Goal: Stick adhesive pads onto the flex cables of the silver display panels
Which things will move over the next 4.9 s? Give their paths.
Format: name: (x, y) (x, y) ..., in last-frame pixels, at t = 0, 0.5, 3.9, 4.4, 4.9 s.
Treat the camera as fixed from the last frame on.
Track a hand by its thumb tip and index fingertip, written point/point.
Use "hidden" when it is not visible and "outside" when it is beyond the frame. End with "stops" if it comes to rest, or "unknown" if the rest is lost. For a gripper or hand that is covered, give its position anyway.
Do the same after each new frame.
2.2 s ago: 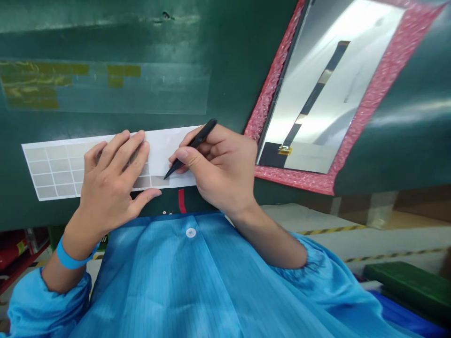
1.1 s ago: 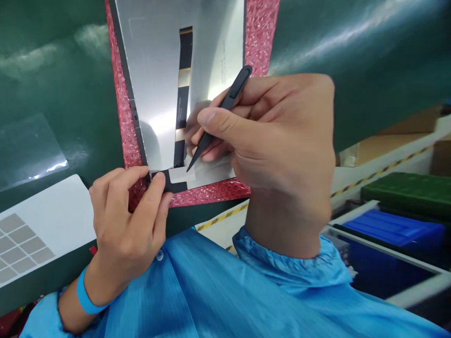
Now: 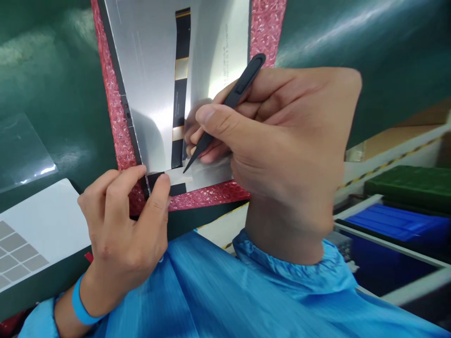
black tweezers: (224, 113) (231, 108) (284, 65) (335, 104) hidden
silver display panel on pink bubble wrap: (183, 68) (184, 65) hidden outside outside
silver display panel on pink bubble wrap: hidden hidden hidden (142, 120) (162, 131)

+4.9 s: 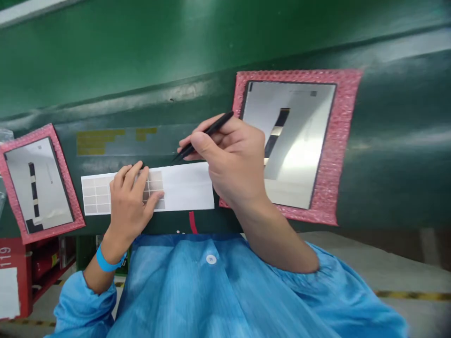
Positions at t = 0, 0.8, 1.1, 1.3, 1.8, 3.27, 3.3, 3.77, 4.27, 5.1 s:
black tweezers: (204, 135) (178, 108) (176, 109) (176, 107) (188, 103) (346, 146) (345, 146) (345, 145) (347, 145) (314, 161)
silver display panel on pink bubble wrap: (288, 143) (288, 143) (288, 143) (288, 143) (288, 143) (297, 124) (297, 124) (297, 125) (296, 124) (284, 136)
small yellow tape piece: hidden (155, 138) (155, 138) (156, 137) (160, 138) (268, 174) (268, 174) (269, 173) (261, 176) (254, 185)
left hand: (156, 188)/(148, 169) (149, 155)/(149, 137) (149, 155)/(148, 137) (150, 155)/(148, 135) (148, 151)/(145, 134) (246, 189)/(262, 172) (246, 189)/(262, 173) (246, 189)/(263, 173) (243, 189)/(266, 173) (167, 197)/(165, 173)
right hand: (188, 128)/(193, 138) (169, 103)/(174, 107) (164, 103)/(172, 107) (160, 102)/(171, 108) (175, 90)/(184, 102) (323, 131)/(316, 145) (322, 132)/(315, 145) (320, 131)/(317, 144) (318, 133)/(318, 145) (278, 119)/(280, 127)

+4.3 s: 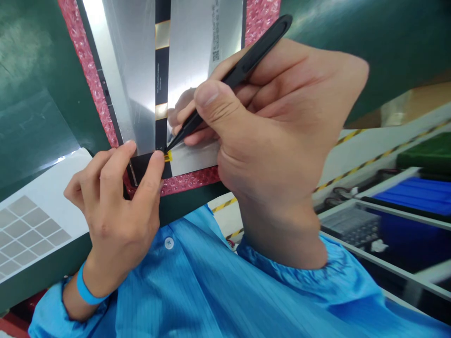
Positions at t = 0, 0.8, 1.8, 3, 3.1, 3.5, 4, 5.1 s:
black tweezers: (228, 84) (174, 159) outside (182, 87) (177, 87) (177, 87) (177, 84) hidden
silver display panel on pink bubble wrap: (169, 56) (164, 85) (164, 85) (163, 47) stops
grey adhesive pad: hidden (20, 227) (6, 245) (164, 162) stops
small yellow tape piece: (166, 156) (164, 170) (164, 170) hidden hidden hidden hidden hidden
left hand: (150, 186)/(162, 157) (64, 244)/(22, 229) (71, 236)/(23, 215) (143, 184)/(142, 163) (143, 183)/(144, 163) (143, 185)/(151, 164) stops

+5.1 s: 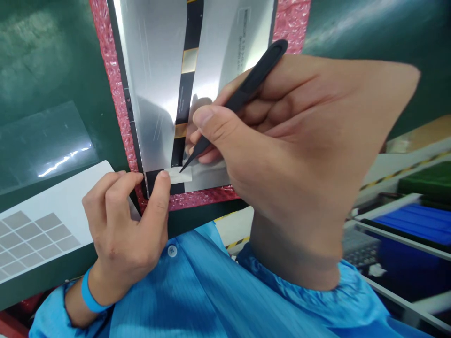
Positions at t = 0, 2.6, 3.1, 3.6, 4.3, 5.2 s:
black tweezers: hidden (319, 21) outside outside (431, 18) outside
silver display panel on pink bubble wrap: (192, 68) hidden hidden hidden outside outside
white sheet of grey adhesive pads: (44, 225) (44, 225) (44, 225) (44, 225) (57, 231) (41, 244)

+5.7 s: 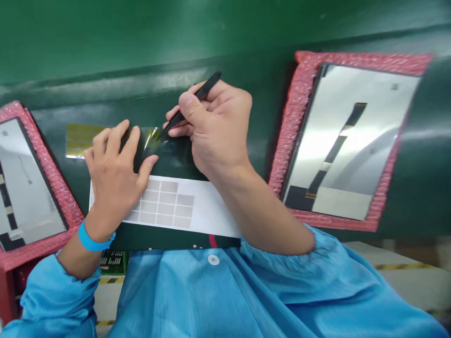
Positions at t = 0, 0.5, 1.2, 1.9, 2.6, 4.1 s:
black tweezers: (190, 105) outside outside outside outside (224, 178)
silver display panel on pink bubble wrap: (349, 141) (349, 141) (411, 110) (436, 113) outside (369, 156)
small yellow tape piece: (154, 140) outside outside outside (440, 175) (327, 203)
left hand: (155, 157)/(144, 129) (208, 187)/(245, 149) (302, 196)/(332, 178) (301, 196)/(324, 179) (292, 194)/(325, 185) (188, 208)/(180, 176)
right hand: (174, 82)/(186, 101) outside outside (430, 144)/(447, 147) outside (211, 172)/(220, 176)

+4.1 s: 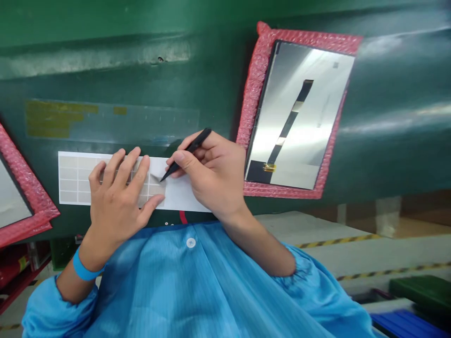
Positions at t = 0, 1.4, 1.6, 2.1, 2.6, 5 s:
black tweezers: (185, 155) (366, 118) (363, 120) (357, 123) (389, 130) (444, 93)
silver display panel on pink bubble wrap: (300, 117) (392, 73) (394, 73) (379, 77) (368, 78) hidden
grey adhesive pad: (158, 176) (297, 156) (296, 156) (291, 158) (273, 163) hidden
left hand: (161, 193)/(151, 161) (253, 177)/(273, 158) (255, 175)/(276, 158) (252, 177)/(276, 159) (277, 190)/(296, 159) outside
right hand: (170, 148)/(183, 155) (337, 105)/(346, 122) (333, 107)/(344, 122) (321, 117)/(339, 124) (362, 117)/(375, 124) outside/(403, 96)

